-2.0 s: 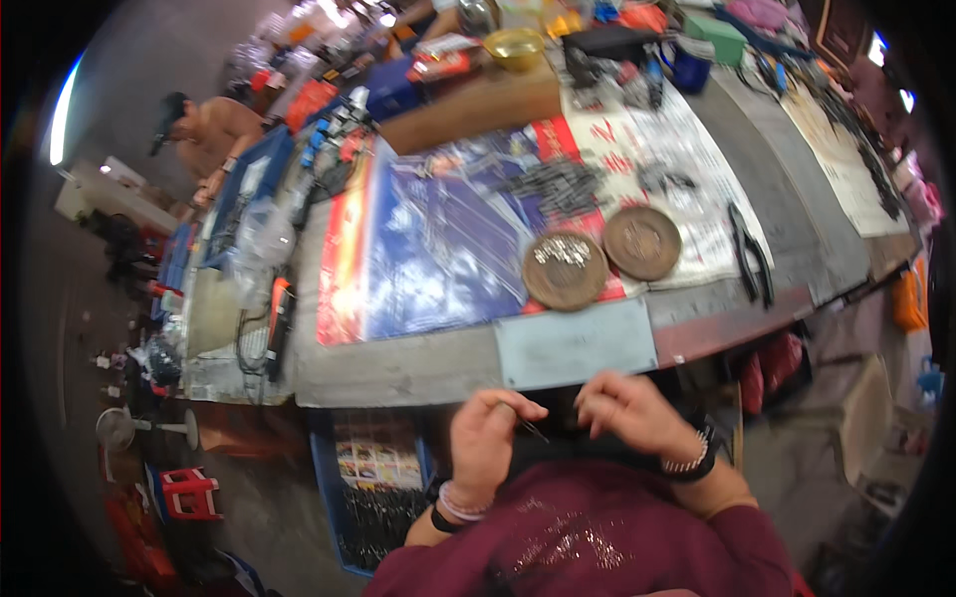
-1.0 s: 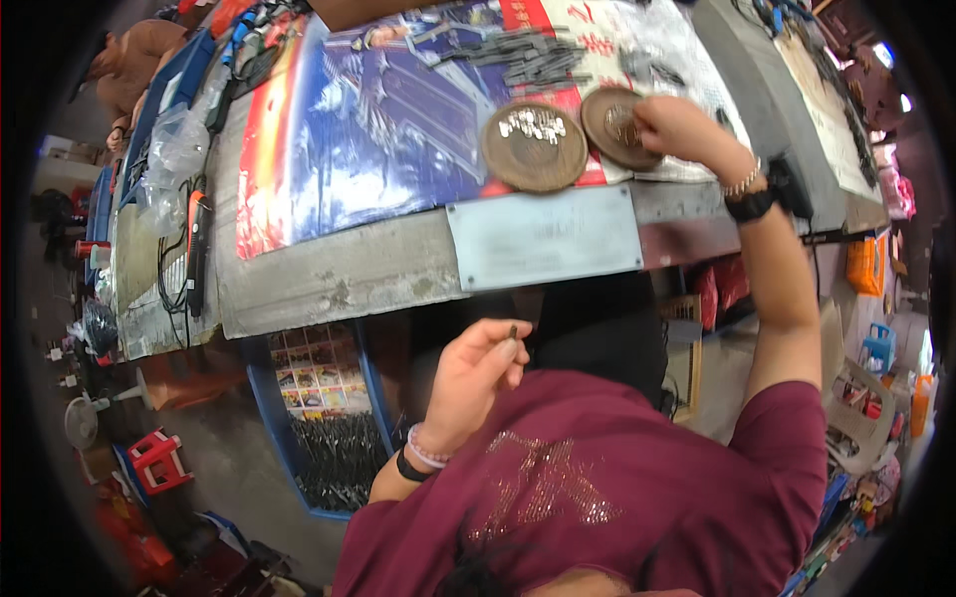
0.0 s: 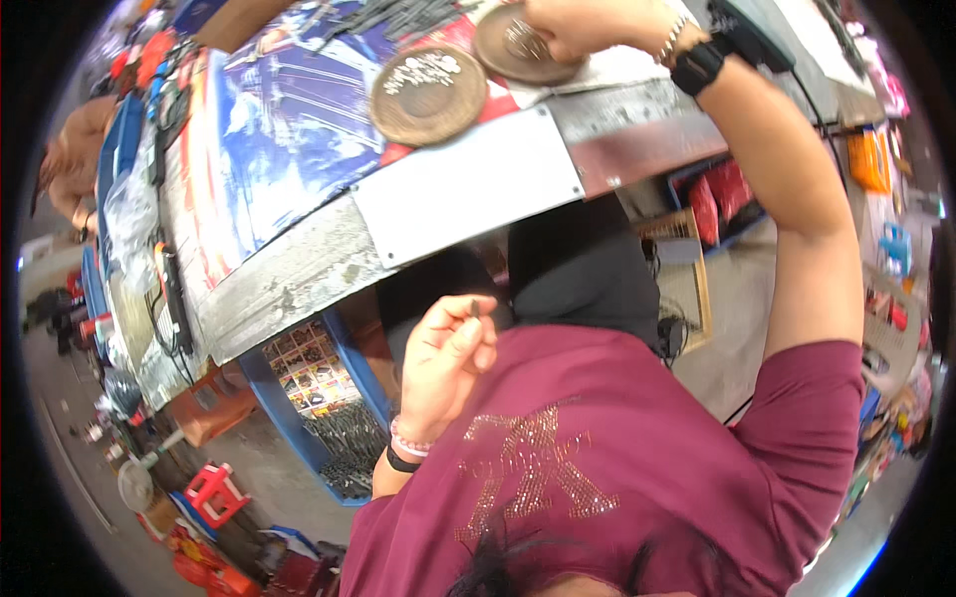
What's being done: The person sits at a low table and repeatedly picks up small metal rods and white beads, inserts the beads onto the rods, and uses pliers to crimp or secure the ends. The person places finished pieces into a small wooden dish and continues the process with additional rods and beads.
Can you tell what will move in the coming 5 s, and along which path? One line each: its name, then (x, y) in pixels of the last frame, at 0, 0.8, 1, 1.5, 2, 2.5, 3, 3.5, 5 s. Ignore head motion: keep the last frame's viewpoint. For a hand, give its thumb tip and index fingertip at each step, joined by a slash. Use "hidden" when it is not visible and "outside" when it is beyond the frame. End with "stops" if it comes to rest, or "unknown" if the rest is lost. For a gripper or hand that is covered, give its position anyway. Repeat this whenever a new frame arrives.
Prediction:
black plastic rod: (476, 309) (465, 294) (469, 293) (469, 294) (461, 301) (453, 301) (454, 290) (469, 292) (447, 276)
tiny metal pin: hidden hidden hidden hidden hidden hidden hidden (546, 27) (487, 220)
left hand: (472, 323)/(486, 301) (469, 310)/(479, 291) (471, 311)/(482, 290) (473, 308)/(483, 286) (462, 315)/(470, 296) (456, 314)/(466, 295) (452, 303)/(464, 286) (467, 306)/(481, 287) (443, 295)/(454, 286)
right hand: (560, 51)/(568, 42) (556, 18)/(561, 12) (555, 16)/(552, 11) (539, 17)/(543, 18) (559, 6)/(559, 7) (531, 39)/(537, 27) (537, 38)/(545, 32) (559, 30)/(559, 23) (501, 223)/(493, 210)

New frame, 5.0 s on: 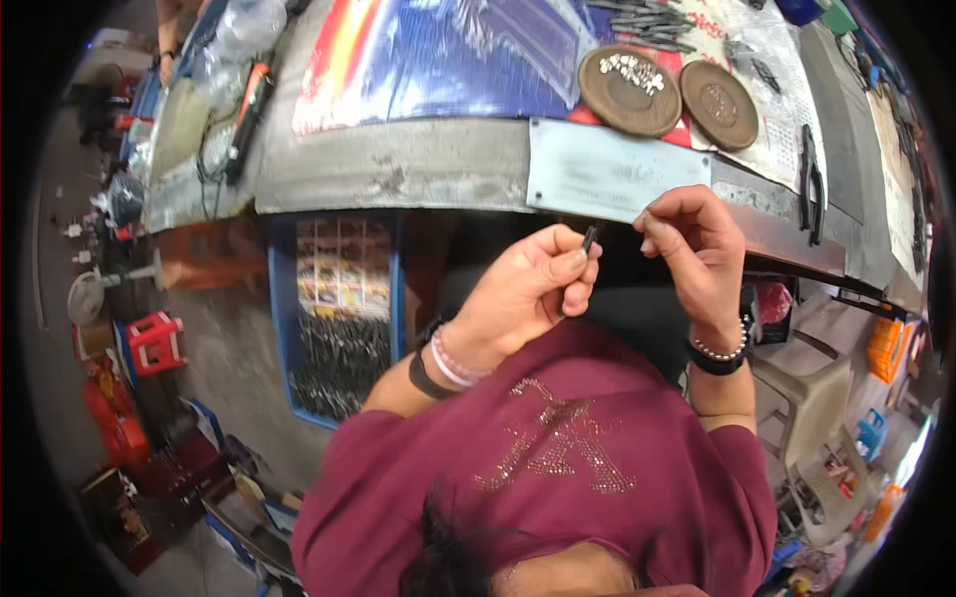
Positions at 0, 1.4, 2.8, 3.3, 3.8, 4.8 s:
black plastic rod: (589, 240) (600, 266) (601, 282) (600, 277) (606, 285) (587, 276)
tiny metal pin: (644, 215) (608, 255) hidden hidden hidden hidden
left hand: (578, 254)/(588, 252) (597, 279)/(588, 276) (594, 287)/(593, 292) (596, 282)/(595, 290) (604, 290)/(599, 298) (583, 283)/(591, 276)
right hand: (653, 224)/(653, 210) (614, 261)/(622, 252) (610, 276)/(614, 269) (610, 274)/(616, 269) (614, 285)/(624, 276) (749, 160)/(744, 151)

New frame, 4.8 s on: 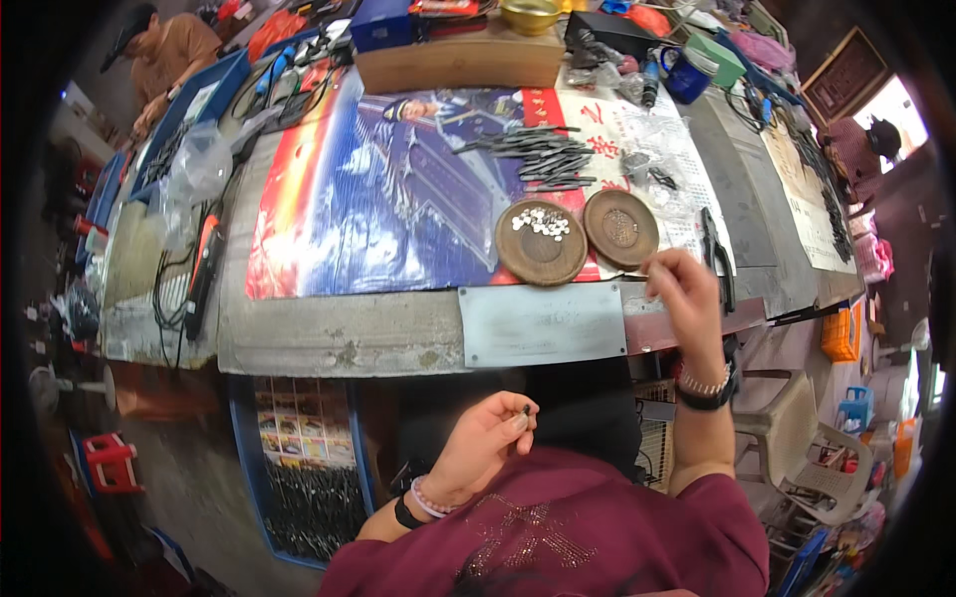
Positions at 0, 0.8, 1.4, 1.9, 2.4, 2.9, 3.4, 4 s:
black plastic rod: (527, 412) (524, 407) (524, 412) (522, 417) (539, 421) (544, 419) (547, 425) (548, 437)
small black hinge insert: hidden hidden hidden hidden (568, 394) (561, 396) (560, 410) (563, 423)
left hand: (526, 418)/(531, 411) (520, 413)/(528, 406) (518, 420)/(527, 410) (518, 422)/(527, 412) (535, 428)/(545, 418) (542, 425)/(551, 418) (544, 430)/(554, 425) (544, 440)/(549, 436)
right hand: (653, 272)/(647, 264) (650, 176)/(651, 173) (652, 183)/(648, 175) (648, 246)/(649, 241) (579, 380)/(557, 388) (569, 392)/(553, 388) (572, 400)/(552, 404) (561, 426)/(549, 424)

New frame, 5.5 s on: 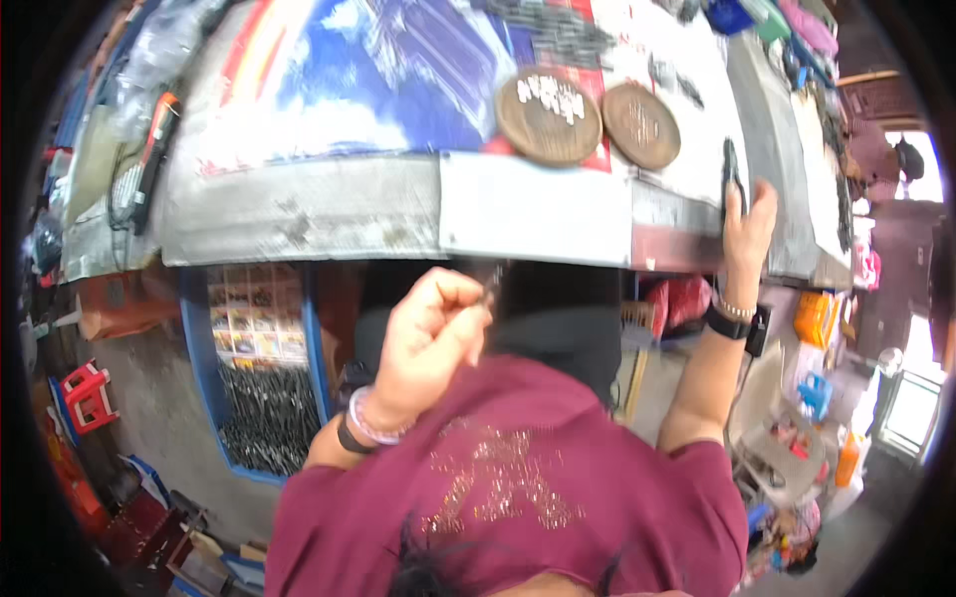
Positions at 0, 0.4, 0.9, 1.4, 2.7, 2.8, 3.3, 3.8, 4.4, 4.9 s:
black plastic rod: (487, 296) (455, 259) (408, 245) (307, 246) (406, 190) (408, 190) (402, 191) (382, 181) (469, 245) (522, 287)
black pliers: (732, 179) (728, 178) (730, 199) (568, 190) (516, 151) (534, 138) (480, 169) (532, 166) (735, 203) (727, 178)
small black hinge insert: (494, 275) (462, 242) (409, 223) hidden (431, 173) (432, 173) (423, 176) (387, 164) (478, 220) (540, 266)
left hand: (477, 314)/(479, 304) (451, 280)/(458, 263) (409, 262)/(410, 245) (314, 257)/(315, 245) (413, 190)/(408, 179) (413, 191)/(409, 177) (407, 192)/(403, 178) (386, 189)/(383, 174) (467, 258)/(474, 243) (521, 301)/(525, 290)
right hand: (730, 188)/(754, 183) (723, 187)/(739, 188) (747, 227)/(717, 237) (555, 261)/(549, 252) (507, 206)/(514, 180) (496, 201)/(503, 174) (493, 216)/(493, 193) (517, 230)/(519, 202) (719, 219)/(736, 221) (705, 184)/(713, 189)

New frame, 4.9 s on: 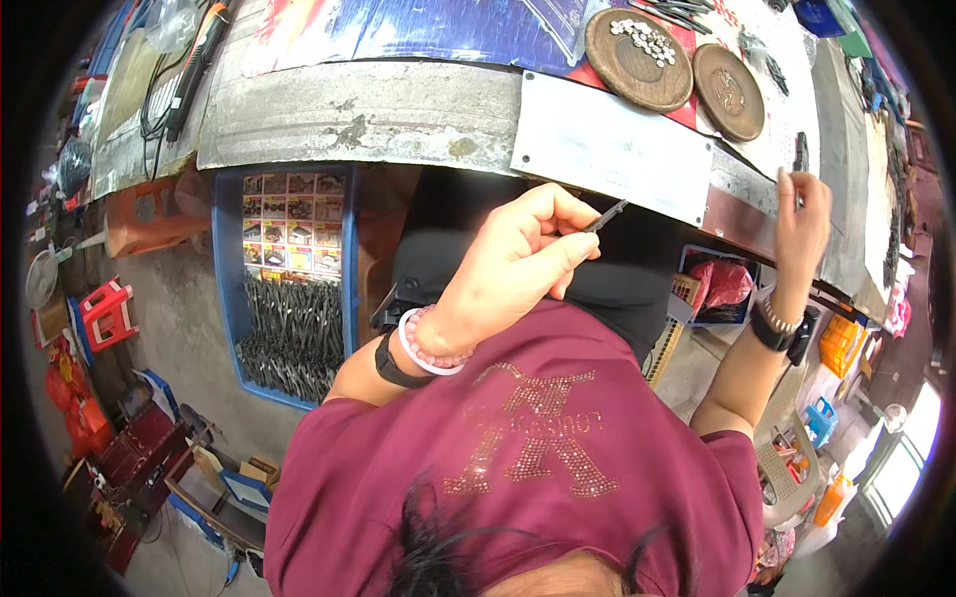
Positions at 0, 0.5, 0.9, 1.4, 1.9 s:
black plastic rod: (595, 225) (598, 254) (597, 227) (545, 219) (539, 223)
black pliers: (801, 172) (803, 191) stops
small black hinge insert: (617, 207) (612, 242) (613, 212) (558, 199) (552, 204)
left hand: (592, 241)/(596, 230) (591, 262)/(597, 249) (583, 236)/(589, 232) (535, 230)/(544, 222) (528, 238)/(535, 228)
right hand: (780, 171)/(785, 179) (613, 201)/(594, 245) (636, 181)/(627, 204) (753, 107)/(758, 104) (664, 79)/(663, 76)

